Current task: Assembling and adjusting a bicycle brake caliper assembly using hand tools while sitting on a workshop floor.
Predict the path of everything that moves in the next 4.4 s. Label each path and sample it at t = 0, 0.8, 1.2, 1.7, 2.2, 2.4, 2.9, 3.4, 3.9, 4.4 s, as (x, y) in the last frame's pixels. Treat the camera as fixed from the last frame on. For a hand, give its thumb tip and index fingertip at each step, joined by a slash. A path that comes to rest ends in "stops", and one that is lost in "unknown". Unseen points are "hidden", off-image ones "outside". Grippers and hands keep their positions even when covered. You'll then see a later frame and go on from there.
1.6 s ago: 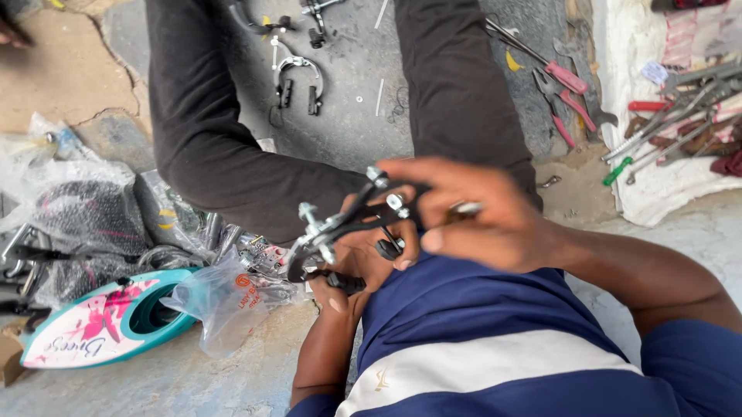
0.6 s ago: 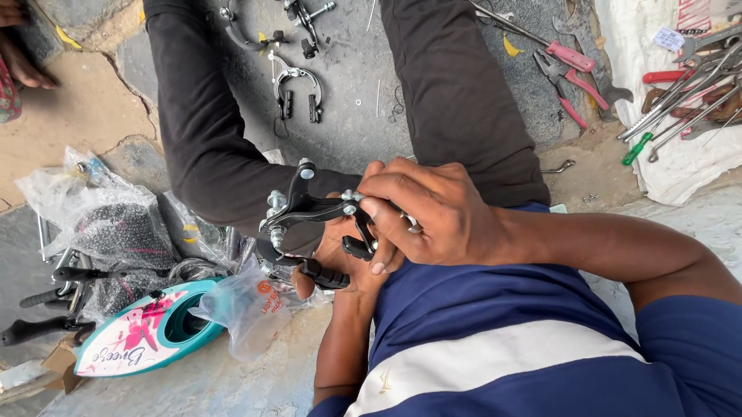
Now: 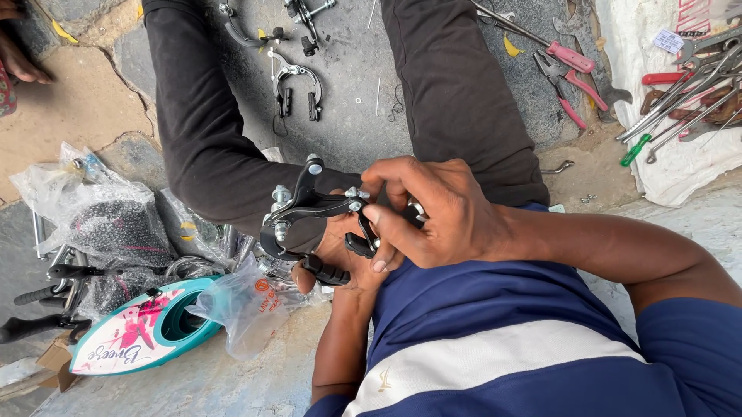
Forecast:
black bicycle brake caliper: (311, 213) (321, 212) (320, 188) (366, 184) (386, 191) (408, 198) (405, 216) (408, 215) (428, 220) (425, 221)
small double open-ended wrench: (419, 211) (431, 202) (472, 83) (410, 128) (411, 107) (433, 166) (431, 186) (452, 184) (471, 182) (454, 195)
left hand: (301, 296)/(343, 205) (310, 295)/(341, 190) (311, 269)/(340, 178) (386, 234)/(375, 158) (402, 242)/(396, 169) (421, 245)/(420, 178) (414, 264)/(408, 194) (422, 253)/(413, 196) (433, 274)/(429, 203) (430, 282)/(425, 189)
right hand: (376, 200)/(371, 183) (384, 182)/(379, 202) (462, 107)/(464, 91) (451, 121)/(416, 112) (405, 144)/(381, 142) (465, 142)/(421, 150) (464, 159)/(433, 153) (446, 190)/(431, 179) (472, 191)/(475, 177) (461, 178)/(448, 178)

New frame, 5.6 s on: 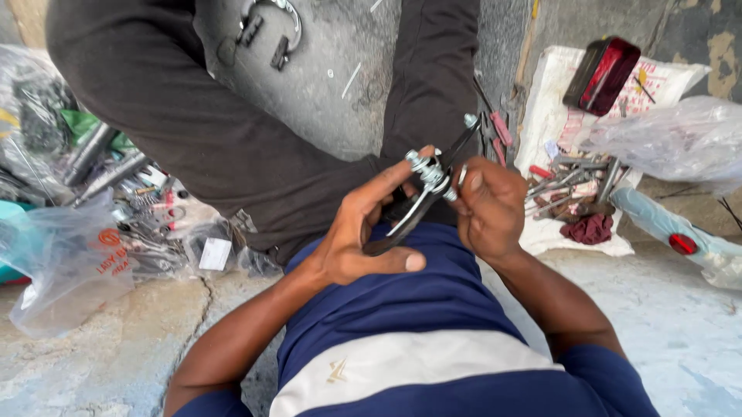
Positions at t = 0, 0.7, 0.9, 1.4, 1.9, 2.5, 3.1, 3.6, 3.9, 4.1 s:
black bicycle brake caliper: (423, 199) (427, 199) (431, 200) (432, 202) (436, 211) (419, 242) (372, 145) (364, 135) (364, 126) (368, 124)
small double open-ended wrench: (463, 177) (464, 195) (469, 204) (465, 201) (468, 215) (443, 158) (422, 110) (390, 141) (393, 153) (393, 157)
left hand: (419, 266)/(427, 155) (422, 276)/(432, 156) (427, 272)/(434, 152) (424, 272)/(432, 163) (421, 279)/(443, 168) (426, 306)/(402, 191) (371, 136)/(384, 121) (354, 127)/(378, 110) (363, 138)/(381, 118) (374, 147)/(383, 129)
right hand: (476, 178)/(460, 200) (462, 196)/(459, 186) (455, 203)/(468, 184) (458, 198)/(467, 177) (465, 214)/(467, 203) (439, 175)/(388, 155) (410, 107)/(396, 97) (391, 148)/(384, 159) (397, 159)/(392, 167) (398, 166)/(390, 166)

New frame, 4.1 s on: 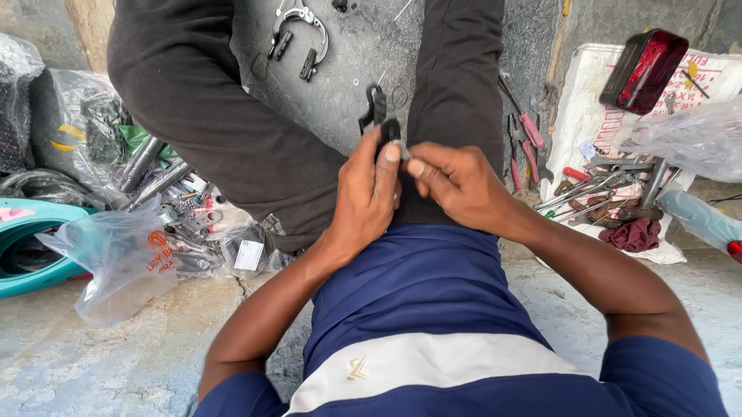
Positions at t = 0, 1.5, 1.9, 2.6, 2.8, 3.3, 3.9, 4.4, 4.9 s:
black bicycle brake caliper: (383, 125) (391, 190) (388, 188) (386, 192) (391, 192) (389, 200) stops
small double open-ended wrench: (408, 156) (426, 179) (429, 189) (439, 182) (429, 174) (420, 173) (412, 179) (418, 167) (412, 171)
left hand: (387, 146)/(398, 129) (361, 155)/(403, 170) (371, 161)/(404, 168) (367, 153)/(416, 167) (370, 153)/(416, 160) (370, 156)/(418, 159) (371, 160)/(418, 166) (370, 161)/(415, 168) (368, 164)/(408, 170)
right hand: (413, 165)/(406, 165) (406, 185)/(412, 148) (450, 211)/(441, 200) (457, 186)/(452, 174) (421, 194)/(423, 173) (414, 185)/(415, 170) (409, 188)/(414, 175) (445, 159)/(421, 152) (437, 173)/(422, 155)

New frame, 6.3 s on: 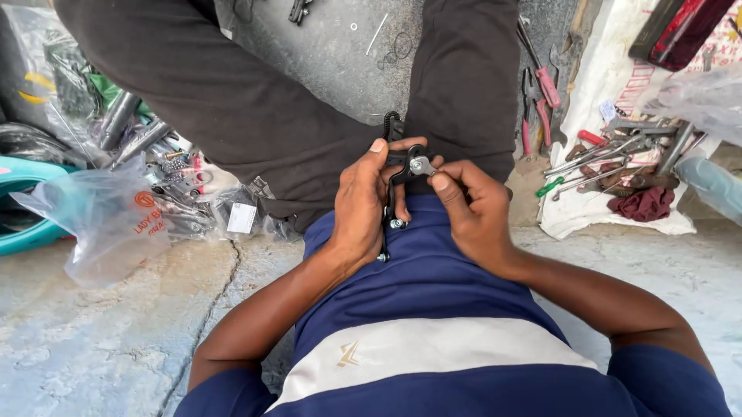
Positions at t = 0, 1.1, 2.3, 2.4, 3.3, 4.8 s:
small double open-ended wrench: (431, 170) (421, 168) (438, 155) (432, 167) (442, 161) (440, 172)
left hand: (375, 142)/(422, 145) (387, 149)/(421, 163) (376, 150)/(412, 149) (371, 148)/(408, 144) (382, 150)/(417, 150) (381, 150)/(425, 175)
right hand: (435, 183)/(437, 184) (439, 169)/(449, 142) (422, 180)/(449, 173) (415, 178)/(427, 177) (429, 174)/(447, 172) (460, 182)/(454, 176)

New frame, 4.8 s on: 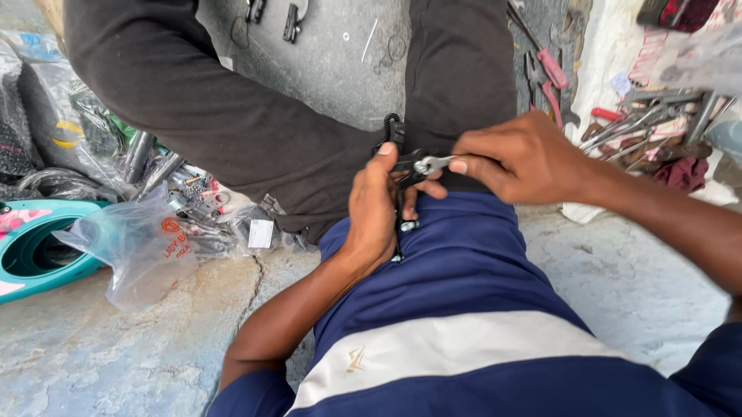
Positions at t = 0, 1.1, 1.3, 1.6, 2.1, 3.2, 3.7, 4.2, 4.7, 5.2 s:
black bicycle brake caliper: (402, 176) (384, 180) (395, 162) (404, 170) (394, 149) (401, 162) (408, 163) (410, 159) (412, 162) (412, 166)
small double open-ended wrench: (445, 162) (404, 172) (414, 175) (426, 181) hidden (425, 144) (432, 137) (443, 195) (432, 146) (418, 145)
left hand: (383, 144)/(430, 166) (355, 128)/(392, 161) (370, 127)/(400, 159) (378, 135)/(411, 168) (412, 132)/(450, 171) (392, 160)/(409, 128) (400, 157)/(414, 131) (395, 148)/(413, 132) (396, 154)/(412, 130) (404, 155)/(401, 121)
right hand: (467, 172)/(461, 165) (413, 176)/(415, 190) (421, 181)/(420, 203) (430, 191)/(436, 209) (465, 179)/(466, 160) (414, 156)/(417, 144) (440, 151)/(433, 148) (442, 172)/(429, 186) (431, 148)/(444, 134) (415, 149)/(418, 140)

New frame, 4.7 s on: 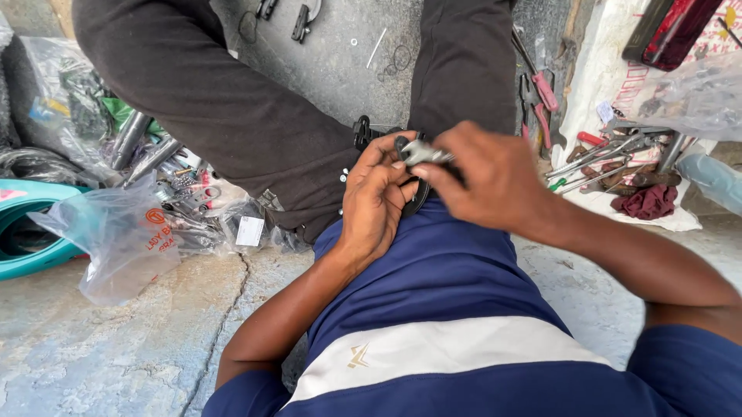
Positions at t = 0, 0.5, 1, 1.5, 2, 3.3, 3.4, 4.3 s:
black bicycle brake caliper: (409, 169) (407, 174) (407, 160) (403, 161) (404, 158) (386, 161) (387, 164) (403, 174)
small double open-ended wrench: (431, 154) (416, 153) (462, 273) (456, 311) (444, 218) (461, 118) (461, 118) (428, 120)
left hand: (394, 161)/(411, 138) (399, 162)/(397, 129) (382, 144)/(413, 136) (365, 135)/(403, 138) (377, 140)/(403, 132) (346, 126)/(416, 126) (347, 126)/(417, 129) (377, 139)/(429, 158)
right hand: (430, 156)/(443, 143) (413, 156)/(417, 147) (450, 201)/(448, 192) (454, 217)/(453, 208) (455, 193)/(456, 178) (463, 142)/(454, 128) (462, 142)/(456, 126) (464, 167)/(415, 147)

